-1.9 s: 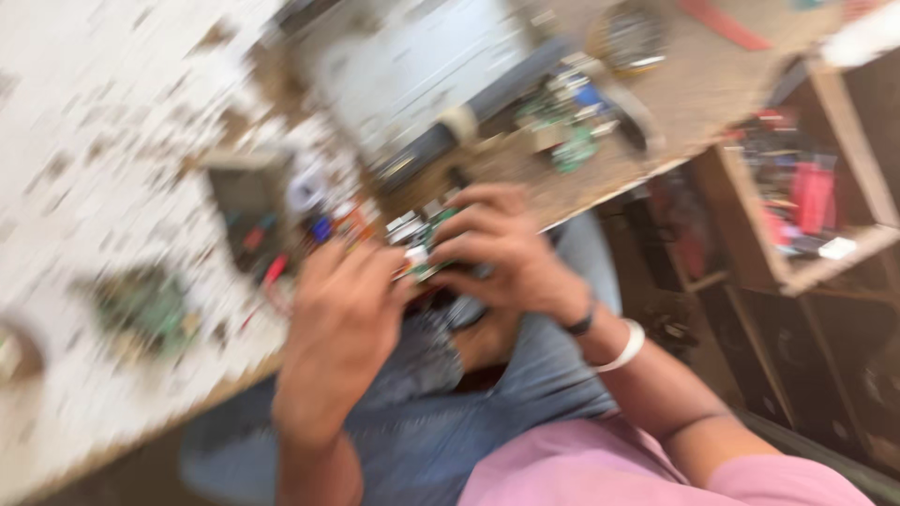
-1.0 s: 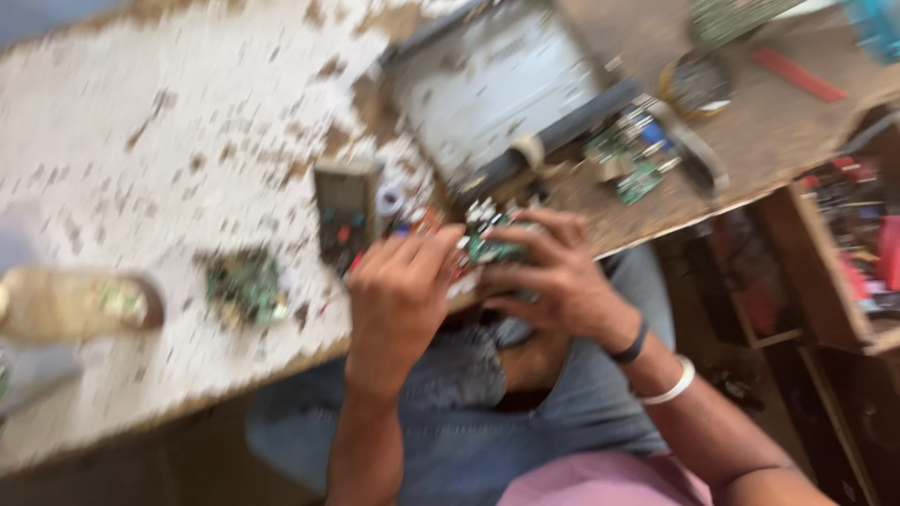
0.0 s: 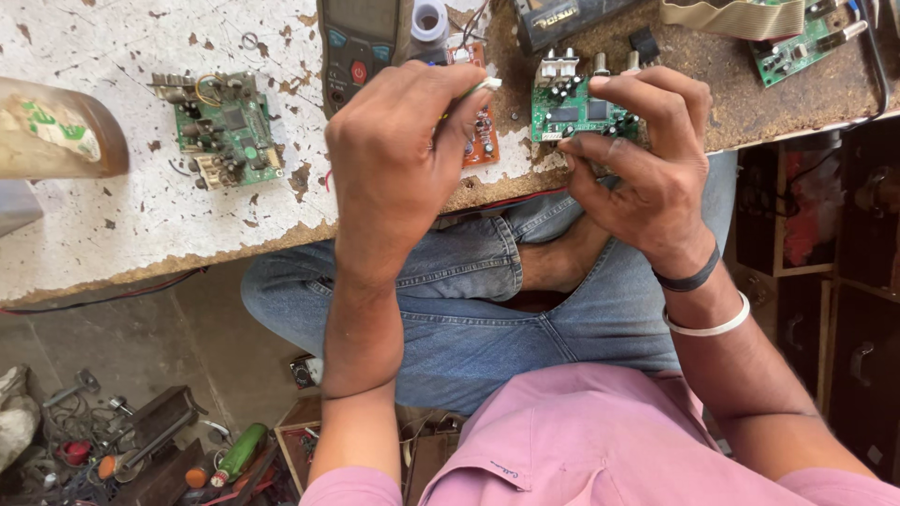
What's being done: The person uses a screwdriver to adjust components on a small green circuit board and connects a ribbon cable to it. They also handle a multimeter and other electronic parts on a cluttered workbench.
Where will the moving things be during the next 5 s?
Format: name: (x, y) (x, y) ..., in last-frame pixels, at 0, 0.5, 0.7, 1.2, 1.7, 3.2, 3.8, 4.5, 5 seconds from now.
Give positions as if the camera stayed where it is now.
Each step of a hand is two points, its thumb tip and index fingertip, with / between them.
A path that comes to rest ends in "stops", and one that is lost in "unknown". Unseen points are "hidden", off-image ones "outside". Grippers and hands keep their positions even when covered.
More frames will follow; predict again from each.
white connector with coloured wires: (487, 84) (543, 128) (552, 127) (544, 121) (544, 112) hidden hidden hidden hidden
small bright green circuit board: (584, 110) (579, 101) (582, 94) (576, 94) (594, 101) (588, 103) (565, 109) (561, 105) (566, 102)
left hand: (488, 94)/(473, 73) (524, 129)/(537, 106) (534, 125)/(544, 108) (542, 121)/(537, 102) (542, 121)/(537, 108) (550, 148)/(549, 79) (541, 146)/(536, 109) stops
right hand: (572, 155)/(575, 144) (573, 140)/(578, 119) (562, 147)/(570, 115) (554, 143)/(561, 116) (620, 137)/(640, 105) (855, 101)/(867, 85) (598, 132)/(625, 108) (590, 136)/(625, 116) (578, 138)/(623, 118)

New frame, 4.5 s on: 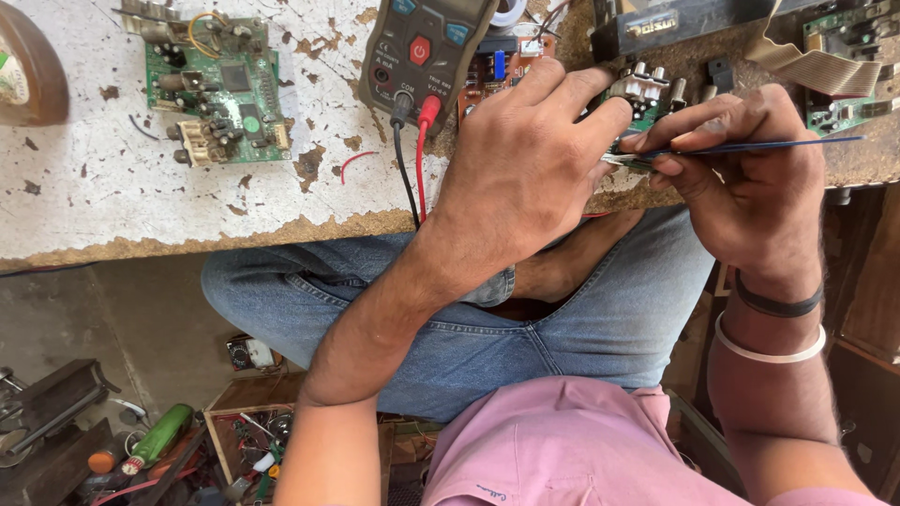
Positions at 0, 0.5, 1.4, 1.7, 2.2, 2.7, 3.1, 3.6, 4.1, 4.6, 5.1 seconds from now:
blue tweezers: (738, 146) (737, 150) (742, 134) (737, 136) (748, 134) (746, 138) (746, 138) (744, 140) (738, 144) (866, 128) (864, 129)
white connector with coloured wires: hidden hidden hidden hidden hidden hidden hidden hidden hidden (605, 137) (590, 123)
orange circuit board: (503, 67) (503, 67) (503, 67) (503, 67) (503, 67) (503, 67) (503, 67) (503, 67) (503, 67) (503, 67) (518, 109)
left hand: (601, 161)/(613, 117) (604, 160)/(617, 115) (603, 159)/(606, 120) (610, 155)/(616, 114) (607, 155)/(616, 113) (610, 156)/(616, 112) (609, 155)/(615, 114) (607, 158)/(615, 114) (608, 162)/(611, 118) (609, 159)/(678, 72) (578, 127)/(605, 51)
right hand: (657, 153)/(707, 139) (647, 156)/(710, 143) (663, 144)/(713, 124) (653, 144)/(709, 132) (668, 148)/(716, 130) (669, 150)/(716, 130) (667, 151)/(713, 130) (668, 151)/(709, 132) (665, 157)/(704, 142) (798, 132)/(817, 118) (788, 132)/(807, 122)

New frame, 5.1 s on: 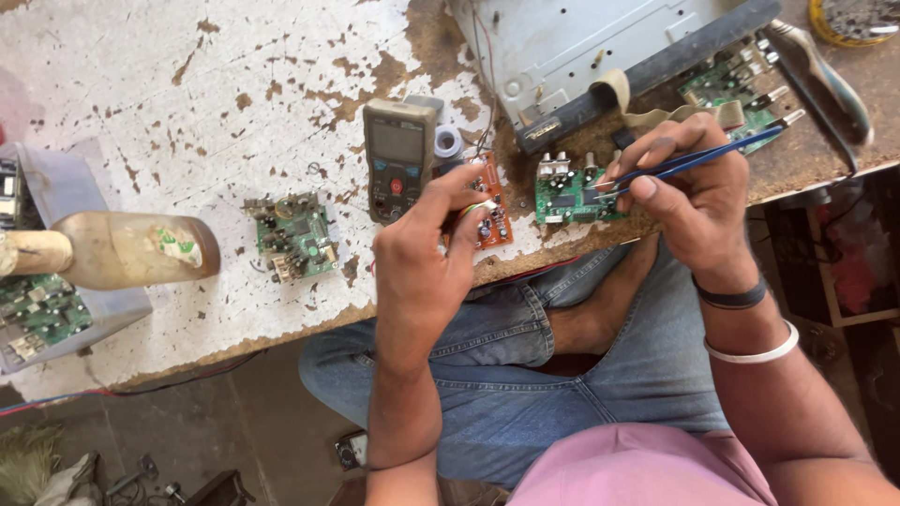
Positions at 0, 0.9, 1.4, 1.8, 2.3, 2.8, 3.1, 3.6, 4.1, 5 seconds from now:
blue tweezers: (689, 162) (679, 163) (675, 166) (679, 167) (680, 166) (702, 176) (704, 174) (692, 172) (684, 170) (658, 166)
white connector with coloured wires: (482, 207) hidden hidden hidden hidden (584, 226) (594, 224) (588, 221) (589, 213) hidden
orange circuit board: (475, 205) (467, 188) (468, 197) stops
left hand: (479, 210)/(472, 168) (550, 217)/(557, 200) (548, 227)/(563, 200) (552, 232)/(565, 200) (565, 239)/(565, 217) (566, 241)/(583, 224) (572, 233)/(595, 220) (573, 226)/(588, 214) (571, 224)/(591, 206) (584, 254)/(586, 223)
right hand: (636, 177)/(655, 166) (622, 184)/(644, 169) (620, 186)/(641, 169) (621, 189)/(641, 169) (622, 188)/(644, 171) (650, 199)/(665, 181) (653, 201)/(659, 178) (648, 201)/(656, 177) (639, 195)/(649, 174) (614, 192)/(625, 172)

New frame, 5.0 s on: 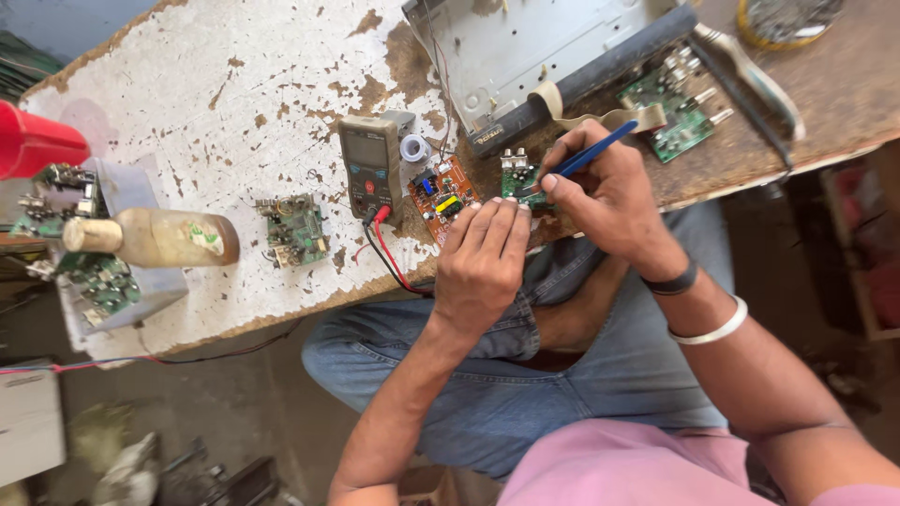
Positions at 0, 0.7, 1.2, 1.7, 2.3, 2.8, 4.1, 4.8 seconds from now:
blue tweezers: (584, 156) (601, 151) (608, 133) (615, 135) (604, 154) (595, 146) stops
left hand: (519, 233)/(519, 205) (510, 228)/(507, 211) (513, 215)/(511, 193) (508, 213)/(513, 198) (499, 206)/(501, 196) (493, 207)/(491, 196) (498, 206)/(491, 196) (500, 211)/(494, 202)
right hand: (546, 180)/(556, 162) (567, 167)/(573, 152) (569, 154)/(580, 138) (574, 157)/(586, 140) (563, 168)/(579, 155) (552, 163)/(572, 151) stops

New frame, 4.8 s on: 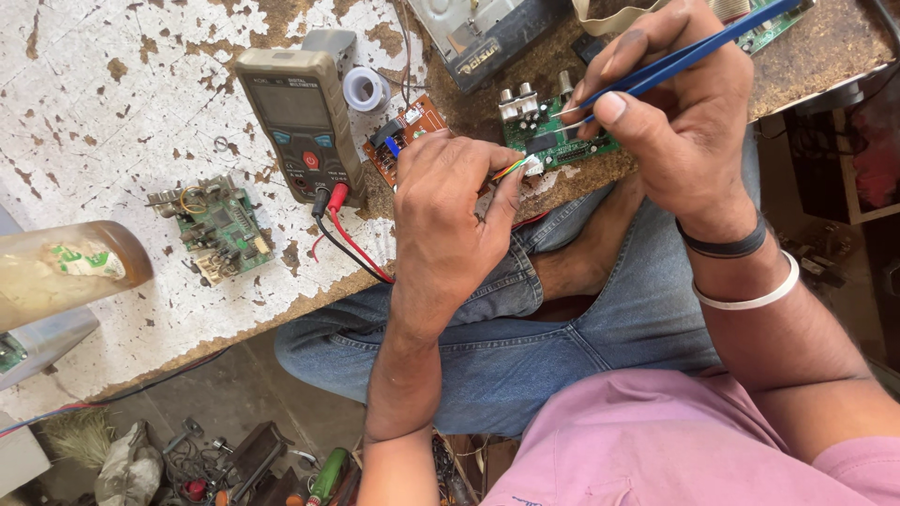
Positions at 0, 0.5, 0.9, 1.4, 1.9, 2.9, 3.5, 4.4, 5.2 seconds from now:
blue tweezers: (682, 62) (656, 58) (657, 57) (651, 62) (651, 61) (630, 76) (810, 84) outside outside
white connector with coloured wires: (525, 166) (535, 176) (532, 172) (533, 176) (539, 181) hidden (534, 188) stops
black power cord with plug: (896, 45) (896, 45) (896, 45) (896, 45) (896, 45) (896, 45) (896, 45) (896, 45) (824, 73)
left hand: (517, 173)/(508, 162) (526, 177)/(519, 170) (527, 178)/(519, 171) (528, 183)/(517, 178) (533, 187)/(529, 179) (540, 203)/(530, 204) (686, 297)/(682, 272) (664, 217)/(633, 217) (675, 188)/(644, 207)
right hand: (602, 99)/(626, 72) (582, 96)/(604, 63) (588, 91)/(609, 71) (585, 97)/(606, 76) (583, 96)/(604, 76) (573, 111)/(584, 79) (766, 88)/(774, 59) (770, 154)/(784, 118) (738, 148)/(732, 150)

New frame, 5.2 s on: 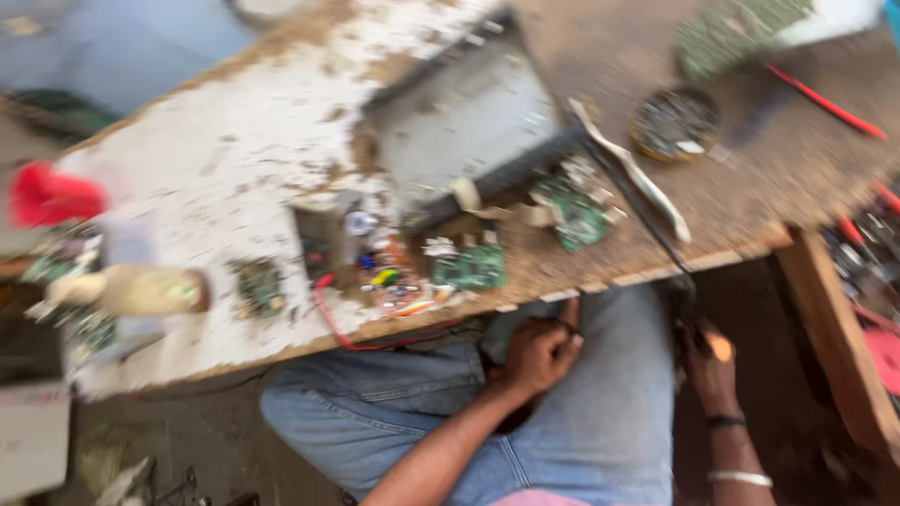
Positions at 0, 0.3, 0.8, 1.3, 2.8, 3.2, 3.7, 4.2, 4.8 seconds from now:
dark green circuit board with metal sockets: (574, 207) (574, 207) (574, 207) (574, 207) (574, 207) (574, 207) (578, 232) (583, 228) (583, 235)
beige ribbon cable: (499, 212) (499, 212) (499, 212) (499, 212) (499, 212) (499, 212) (499, 212) (480, 222) (486, 231)
black power cord with plug: (688, 281) (684, 313) (818, 313) (754, 334) (800, 410) (707, 274) stops
left hand: (579, 342)/(558, 352) (571, 355)/(555, 362) (600, 377)/(587, 370) (699, 442)/(682, 438) (696, 429)/(706, 392) (634, 441)/(631, 430) (528, 429)/(522, 402) (571, 249)/(541, 235) (567, 242)/(543, 253)
right hand: (681, 330)/(680, 331) (702, 372)/(705, 363) (755, 380)/(716, 397) (717, 412)/(701, 380) (692, 439)/(692, 450) (626, 330)/(626, 318) (561, 256)/(578, 212) (578, 241)/(588, 212) (564, 238)/(600, 201)

